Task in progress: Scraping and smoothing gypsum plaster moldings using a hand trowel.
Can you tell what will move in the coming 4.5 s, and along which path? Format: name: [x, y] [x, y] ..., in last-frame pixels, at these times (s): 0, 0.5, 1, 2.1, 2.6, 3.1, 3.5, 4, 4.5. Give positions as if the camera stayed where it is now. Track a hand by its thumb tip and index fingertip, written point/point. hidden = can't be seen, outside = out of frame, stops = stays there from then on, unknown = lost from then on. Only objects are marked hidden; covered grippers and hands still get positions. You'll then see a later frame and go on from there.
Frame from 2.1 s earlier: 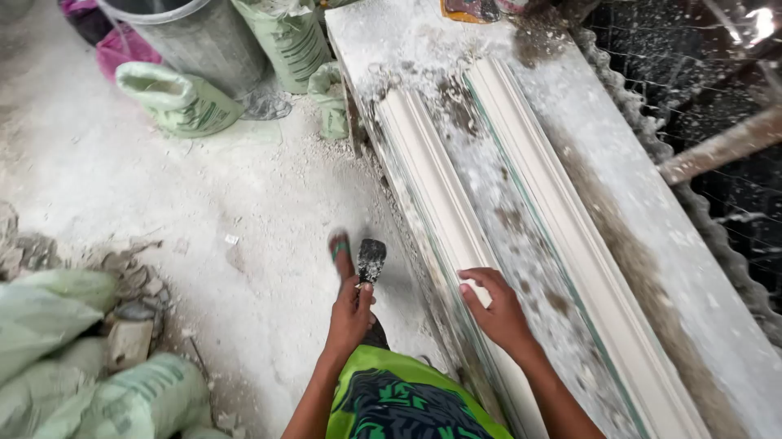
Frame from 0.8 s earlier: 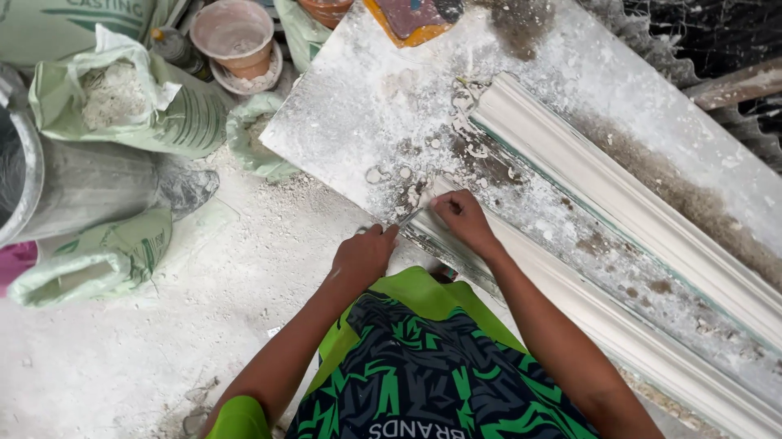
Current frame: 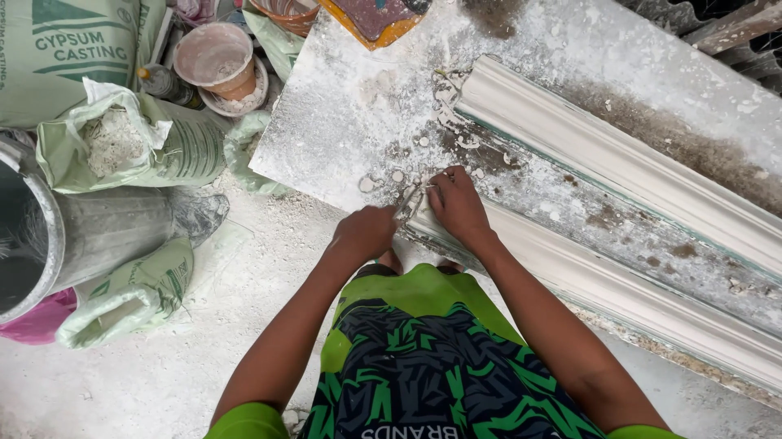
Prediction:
small metal hand trowel with purple handle: [403, 204] [415, 207] [415, 210] [427, 186] [369, 231] [395, 215] [405, 193] [291, 140] [301, 148]
left hand: [393, 231]/[388, 230] [411, 225]/[403, 219] [432, 199]/[428, 195] [412, 206]/[411, 201] [351, 260]/[366, 241] [385, 246]/[398, 223] [393, 223]/[406, 204] [296, 158]/[286, 151] [322, 173]/[313, 159]
right hand: [430, 191]/[432, 184] [446, 216]/[449, 211] [448, 218]/[450, 211] [445, 217]/[448, 213] [447, 217]/[450, 213] [447, 218]/[452, 216] [447, 219]/[451, 215] [444, 217]/[442, 205] [449, 224]/[449, 212]

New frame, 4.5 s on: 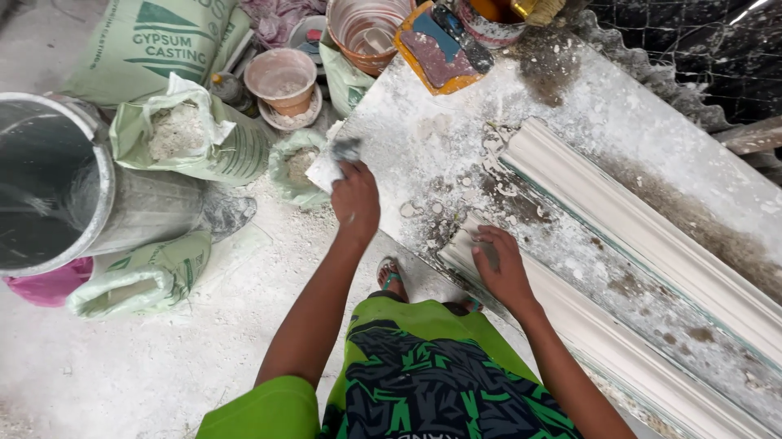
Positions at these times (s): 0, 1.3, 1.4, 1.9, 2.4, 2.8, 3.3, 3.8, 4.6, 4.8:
small metal hand trowel with purple handle: [343, 156] [311, 79] [311, 65] [394, 153] [468, 151] [472, 138] [472, 124] [455, 148] [478, 135] [479, 133]
left hand: [358, 182]/[352, 168] [318, 89]/[312, 75] [307, 76]/[314, 61] [395, 183]/[382, 148] [457, 175]/[449, 167] [458, 160]/[455, 150] [462, 142]/[456, 143] [449, 163]/[444, 149] [460, 162]/[459, 143] [465, 156]/[461, 141]
right hand: [474, 251]/[476, 240] [493, 256]/[493, 248] [500, 263]/[499, 255] [508, 275]/[507, 267] [540, 267]/[538, 258] [549, 186]/[549, 174] [492, 135]/[495, 106] [479, 123]/[486, 123] [499, 120]/[492, 122] [510, 111]/[494, 120]

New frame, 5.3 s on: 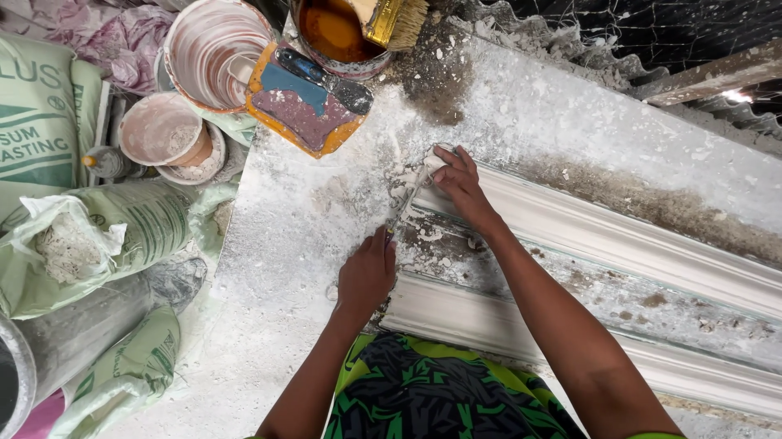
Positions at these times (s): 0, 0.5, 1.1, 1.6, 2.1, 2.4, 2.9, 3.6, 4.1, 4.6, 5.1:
small metal hand trowel with purple handle: [397, 218] [407, 203] [410, 199] [419, 176] [422, 165] [413, 156] [383, 196] [389, 179] [370, 172] [428, 109] [319, 203]
left hand: [392, 244]/[383, 227] [402, 230]/[394, 214] [402, 233]/[393, 210] [406, 198]/[403, 194] [433, 144]/[422, 147] [397, 163]/[387, 163] [359, 225]/[376, 203] [369, 215]/[384, 190] [362, 205]/[367, 183] [416, 131]/[418, 124] [319, 231]/[307, 212]
right hand: [436, 182]/[432, 184] [437, 182]/[439, 185] [446, 184]/[439, 159] [447, 181]/[444, 160] [448, 180]/[445, 157] [452, 179]/[447, 161] [449, 177]/[445, 161] [449, 179]/[445, 163] [448, 178]/[446, 160] [443, 184]/[447, 175] [464, 243]/[465, 218]

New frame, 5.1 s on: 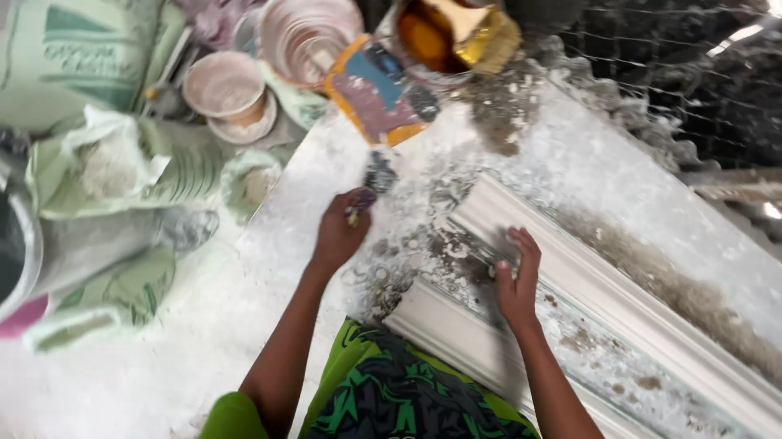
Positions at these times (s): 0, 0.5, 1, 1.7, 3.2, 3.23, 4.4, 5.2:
small metal hand trowel with purple handle: [373, 184] [283, 220] [266, 241] [384, 293] [468, 365] [472, 367] [428, 331] [309, 220]
left hand: [365, 210]/[359, 189] [302, 258]/[286, 229] [271, 254]/[281, 250] [384, 328]/[373, 301] [439, 366]/[451, 349] [445, 368]/[457, 352] [407, 331]/[418, 316] [317, 229]/[316, 227]
right hand: [501, 261]/[508, 238] [454, 310]/[456, 295] [473, 333]/[472, 321] [487, 356]/[489, 359] [478, 390]/[475, 358] [484, 393]/[481, 361] [449, 362]/[440, 333] [402, 364]/[409, 319]

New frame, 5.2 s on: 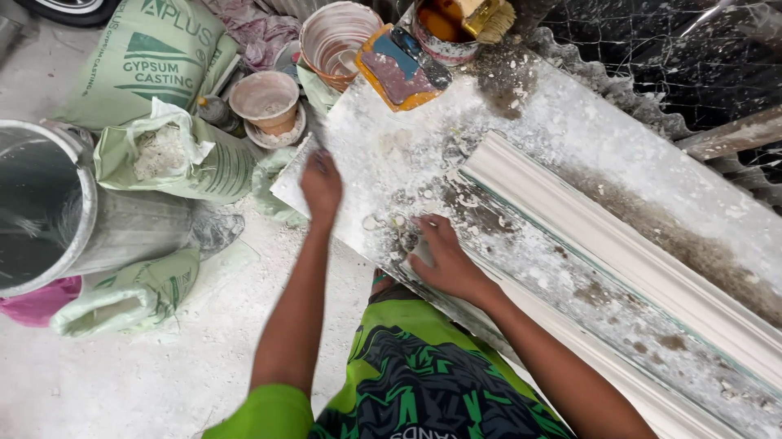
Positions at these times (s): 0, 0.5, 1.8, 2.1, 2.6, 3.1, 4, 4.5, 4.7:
small metal hand trowel with purple handle: [318, 146] [330, 144] [449, 199] [482, 241] [487, 273] [513, 286] [617, 326] [735, 383] [741, 398]
left hand: [325, 153]/[324, 155] [339, 169]/[332, 160] [419, 205]/[427, 188] [459, 241]/[458, 225] [453, 256]/[474, 253] [481, 259]/[503, 264] [585, 303]/[602, 303] [709, 358]/[717, 358] [720, 379]/[728, 376]
right hand: [410, 261]/[415, 219] [475, 278]/[480, 263] [519, 341]/[518, 338] [532, 367]/[530, 361] [524, 346]/[568, 364] [521, 336]/[569, 356] [541, 346]/[578, 346] [659, 430]/[683, 428] outside

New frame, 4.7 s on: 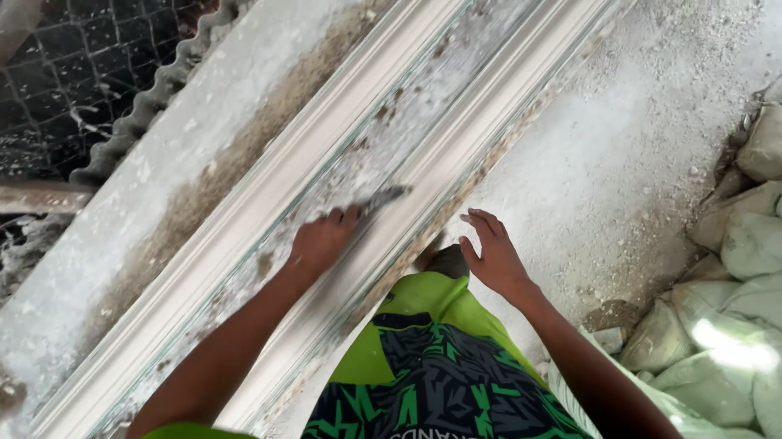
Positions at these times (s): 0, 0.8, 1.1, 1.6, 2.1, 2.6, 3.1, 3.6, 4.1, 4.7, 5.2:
small metal hand trowel with purple handle: [378, 200] [562, 28] outside outside outside outside outside outside outside [694, 53] [720, 179]
left hand: [349, 226]/[354, 208] [534, 51]/[537, 37] [560, 2]/outside [536, 14]/outside outside outside outside outside outside [724, 50]/[702, 61] [747, 167]/[723, 185]
right hand: [462, 243]/[463, 219] [558, 108]/[563, 78] [595, 44]/[599, 11] outside outside outside outside outside outside outside [707, 124]/[703, 120]

